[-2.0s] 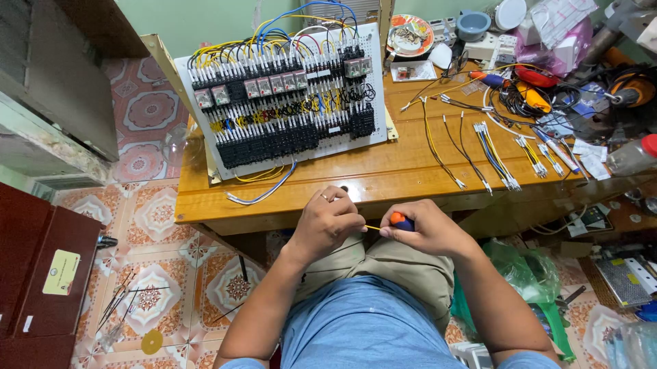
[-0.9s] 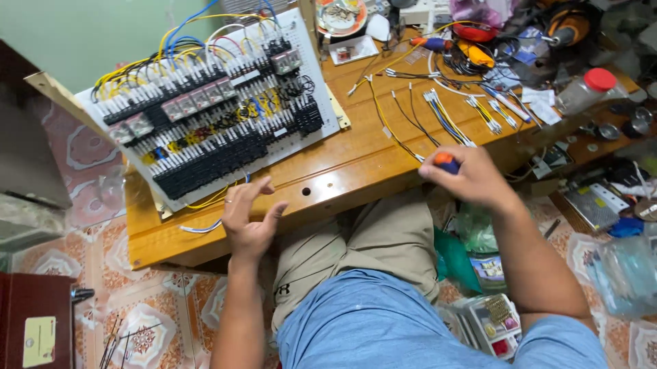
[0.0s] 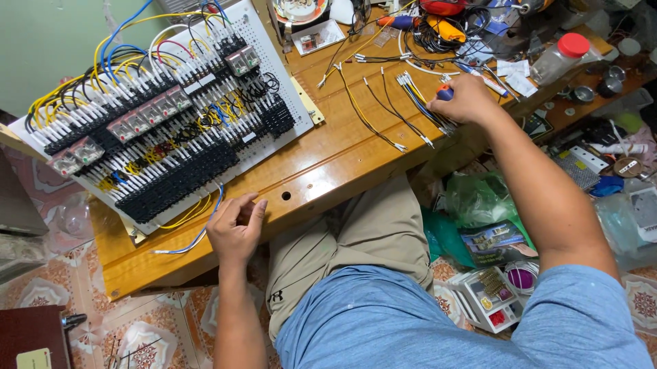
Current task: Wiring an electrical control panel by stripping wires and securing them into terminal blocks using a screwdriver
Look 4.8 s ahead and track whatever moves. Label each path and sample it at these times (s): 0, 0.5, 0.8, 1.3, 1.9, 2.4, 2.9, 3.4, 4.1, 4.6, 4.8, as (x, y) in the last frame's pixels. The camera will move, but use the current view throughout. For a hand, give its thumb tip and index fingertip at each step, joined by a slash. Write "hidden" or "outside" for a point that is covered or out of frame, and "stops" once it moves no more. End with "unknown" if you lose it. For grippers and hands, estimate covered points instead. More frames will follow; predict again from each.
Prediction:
orange and blue screwdriver: (445, 93) (430, 92) (361, 138) (218, 208) (181, 215) hidden hidden hidden (186, 209) stops
yellow wire with white ends: (187, 215) (187, 215) (187, 215) (187, 215) hidden hidden hidden hidden (158, 234) (159, 242) (164, 261)
left hand: (263, 199)/(257, 195) (243, 202)/(239, 198) (165, 213)/(163, 211) (203, 212)/(190, 209) (211, 206)/(202, 202) (204, 215)/(203, 219) (207, 215)/(205, 218) (204, 218)/(202, 222) (149, 246)/(150, 252) (173, 239)/(167, 246) (185, 245)/(174, 247)
right hand: (431, 108)/(440, 103) (416, 107)/(416, 103) (347, 156)/(336, 136) (213, 219)/(207, 211) (198, 222)/(188, 220) (186, 245)/(185, 238) (179, 247)/(182, 241) (187, 231)/(187, 226) (203, 220)/(176, 215) (205, 223)/(172, 217) (184, 226)/(173, 215)

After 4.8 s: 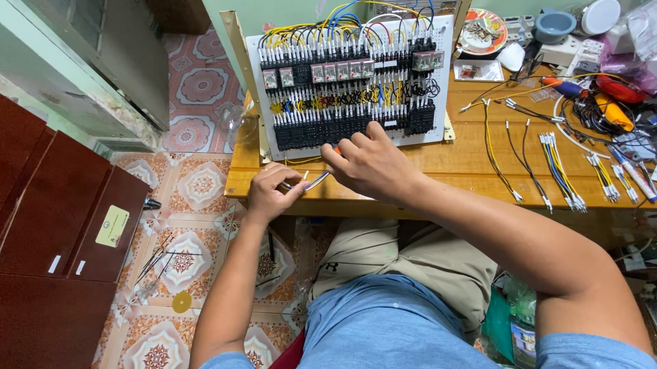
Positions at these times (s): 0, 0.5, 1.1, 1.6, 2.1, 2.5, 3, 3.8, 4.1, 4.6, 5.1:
orange and blue screwdriver: (338, 151) (336, 151) (331, 154) (306, 157) (290, 158) (288, 159) hidden hidden hidden hidden hidden
left hand: (308, 182)/(300, 179) (310, 186)/(299, 171) (282, 160)/(277, 157) (279, 161)/(275, 154) (288, 164)/(279, 155) (286, 163)/(280, 155) (275, 154)/(284, 160) (278, 159)/(286, 162) stops
right hand: (332, 164)/(330, 151) (340, 165)/(332, 152) (337, 164)/(332, 159) (314, 165)/(313, 157) (298, 167)/(298, 162) (296, 168)/(297, 168) (272, 178)/(271, 174) (279, 174)/(270, 169) (280, 178)/(272, 172) (277, 180)/(267, 174) (279, 171)/(271, 170)

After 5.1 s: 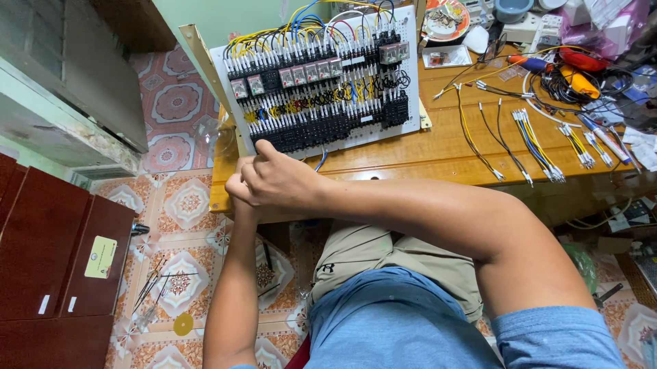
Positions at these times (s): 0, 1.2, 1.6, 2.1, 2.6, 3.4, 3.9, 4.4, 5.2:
orange and blue screwdriver: hidden hidden hidden hidden (373, 163) (410, 182) (409, 192) (400, 193) (392, 195)
yellow wire with white ends: hidden hidden hidden hidden (261, 181) (365, 170) (368, 170) (362, 170) (352, 164)
left hand: (261, 169)/(266, 166) (265, 173)/(264, 165) (266, 174)/(264, 165) (268, 175)/(264, 164) (278, 175)/(260, 168) (356, 164)/(335, 160) (361, 162)/(343, 165) (359, 172)/(340, 156) (361, 167)/(358, 166)
right hand: (257, 179)/(248, 179) (262, 182)/(261, 179) (258, 173)/(256, 174) (253, 176)/(251, 177) (362, 142)/(363, 149) (394, 145)/(374, 153) (383, 172)/(379, 176) (375, 175)/(374, 173) (368, 172)/(367, 174)

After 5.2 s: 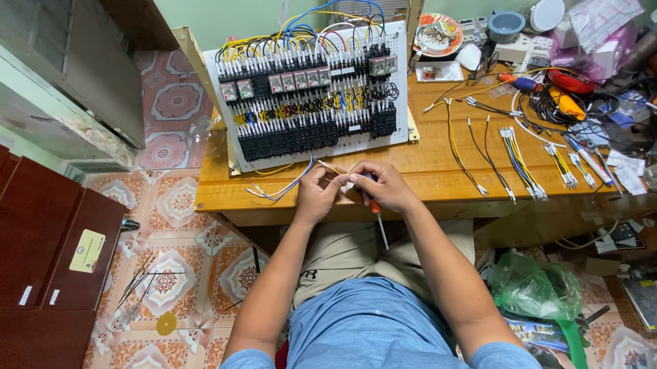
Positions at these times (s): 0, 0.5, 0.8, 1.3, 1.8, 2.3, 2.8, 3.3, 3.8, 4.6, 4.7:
left hand: (346, 175)/(343, 173) (342, 169)/(341, 169) (330, 165)/(331, 166) (344, 169)/(341, 169) (336, 166)/(335, 168) (329, 167)/(329, 169) (325, 166)/(325, 168) (323, 167)/(323, 169) (315, 162)/(317, 165) (303, 161)/(303, 168) (302, 161)/(302, 166)
right hand: (352, 180)/(351, 182) (349, 178)/(352, 182) (348, 176)/(349, 181) (347, 175)/(347, 177) (347, 174)/(346, 175) (344, 175)/(344, 173) (348, 174)/(346, 173) (351, 173)/(351, 171) (353, 175)/(357, 174) (358, 177)/(363, 175) (360, 176)/(364, 173)

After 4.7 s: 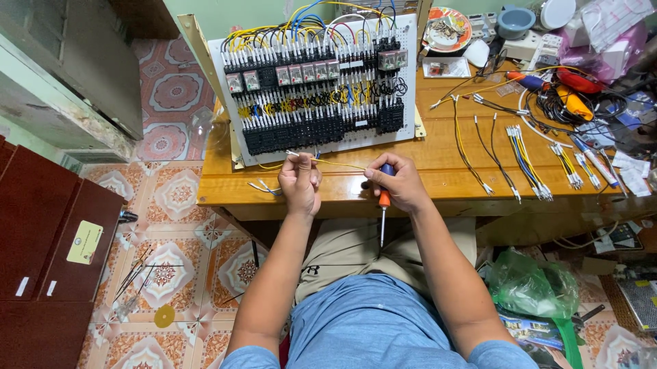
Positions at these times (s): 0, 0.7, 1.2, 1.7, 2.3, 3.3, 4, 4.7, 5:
orange and blue screwdriver: (385, 197) (443, 224) (572, 223) (560, 223) (573, 225) (324, 162) (313, 165) hidden hidden
yellow wire with white ends: (335, 163) (373, 178) (546, 156) (538, 161) stops
left hand: (306, 154)/(306, 160) (345, 168)/(339, 160) (346, 171)/(345, 169) (350, 174)/(349, 172) (350, 175)/(349, 176) (284, 161)/(286, 167) (303, 163)/(298, 159) (295, 169)/(295, 172) (299, 167)/(297, 169)
right hand: (365, 171)/(369, 168) (412, 197)/(412, 193) (557, 189)/(562, 184) (560, 188)/(561, 184) (573, 183)/(572, 175) (324, 167)/(324, 166) (306, 170)/(301, 169) (284, 180)/(281, 180) (298, 172)/(294, 165)

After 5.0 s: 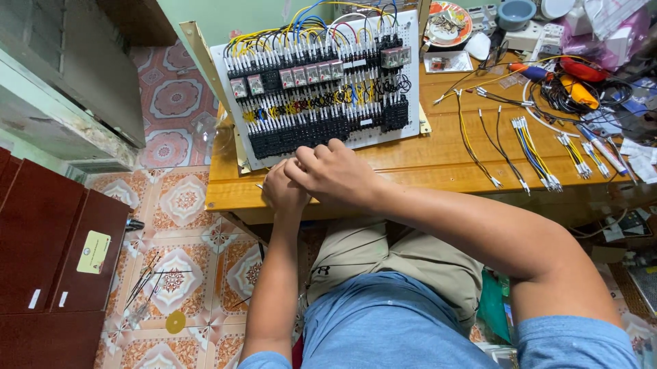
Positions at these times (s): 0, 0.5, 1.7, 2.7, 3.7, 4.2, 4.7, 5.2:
yellow wire with white ends: hidden (286, 171) (274, 172) (271, 176) hidden hidden hidden hidden
left hand: (303, 168)/(302, 170) (275, 159)/(272, 162) (265, 163)/(249, 148) (261, 167)/(249, 148) (256, 168)/(248, 149) (253, 163)/(253, 147) (251, 169)/(251, 153) (250, 165)/(249, 148)
right hand: (304, 173)/(299, 167) (306, 175)/(292, 163) (305, 174)/(287, 164) (269, 172)/(273, 165) (259, 181)/(259, 178) (251, 186)/(246, 176) (231, 192)/(230, 189) (239, 181)/(231, 172)

